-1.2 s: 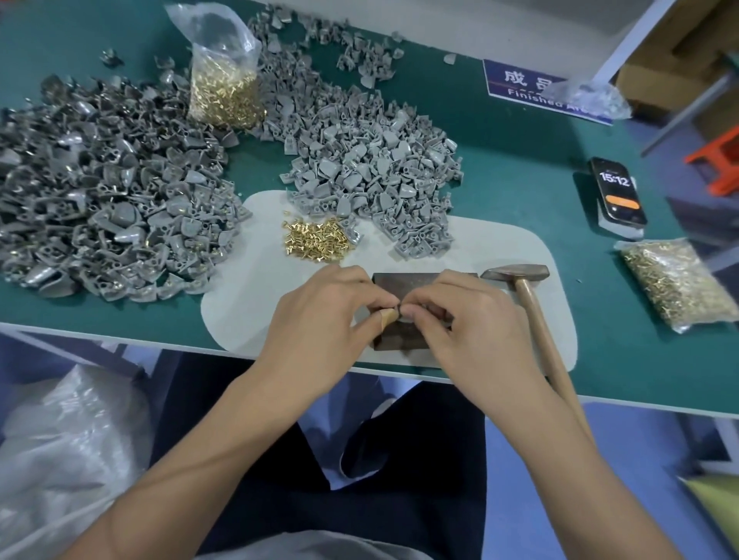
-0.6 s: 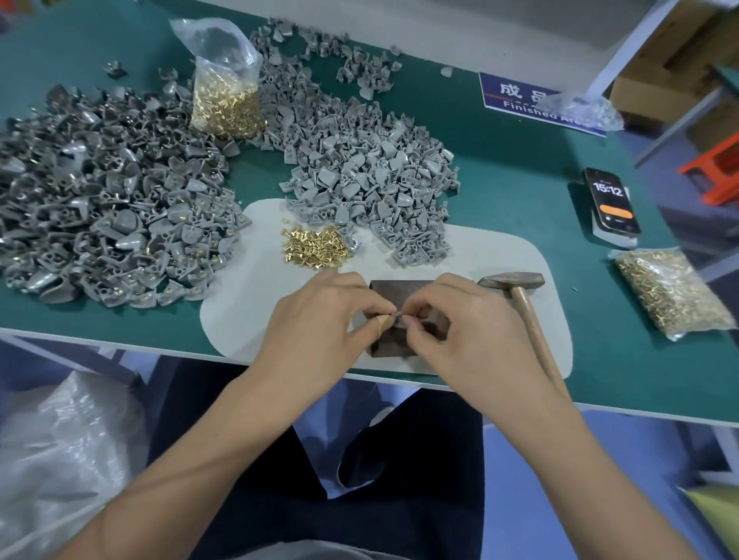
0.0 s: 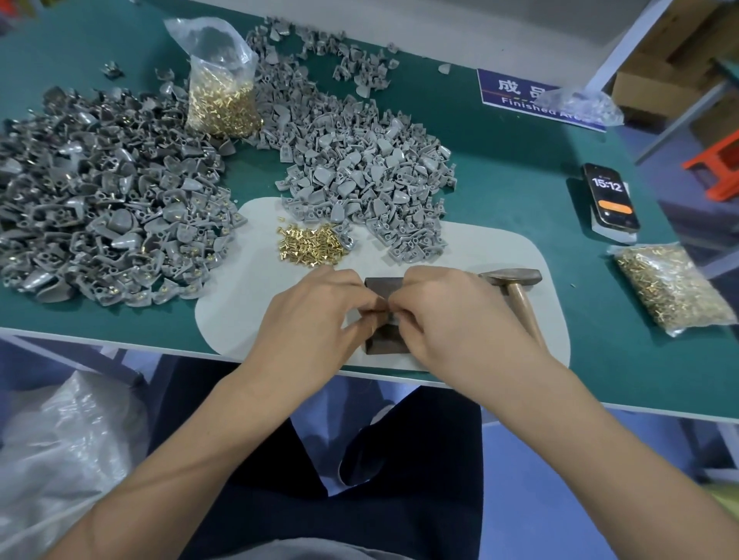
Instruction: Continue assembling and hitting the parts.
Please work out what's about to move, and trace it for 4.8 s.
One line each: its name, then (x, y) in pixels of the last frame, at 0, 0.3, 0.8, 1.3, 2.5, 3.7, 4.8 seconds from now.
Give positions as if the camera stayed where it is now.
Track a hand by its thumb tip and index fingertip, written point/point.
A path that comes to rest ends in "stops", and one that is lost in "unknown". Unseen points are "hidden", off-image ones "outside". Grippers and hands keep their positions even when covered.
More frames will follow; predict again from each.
wooden-handled hammer: (552, 374) (552, 374) (552, 374) (580, 363) (545, 393) (601, 386) (584, 386)
small grey plastic part with brass rivet: (389, 312) (391, 315) (396, 317) (399, 318) (398, 319) (398, 318) (258, 254)
dark metal block: (416, 315) (416, 315) (416, 315) (416, 315) (416, 315) (416, 315) (405, 298)
left hand: (383, 314)/(390, 311) (380, 316)/(388, 310) (387, 314)/(390, 312) (387, 312)/(391, 313) (388, 315)/(390, 313) (386, 311)/(388, 307) (248, 264)/(243, 262)
right hand: (389, 302)/(389, 310) (401, 310)/(393, 320) (411, 310)/(408, 306) (543, 314)/(553, 314) (468, 332)/(455, 298) (545, 330)/(535, 290) (410, 290)/(413, 275)

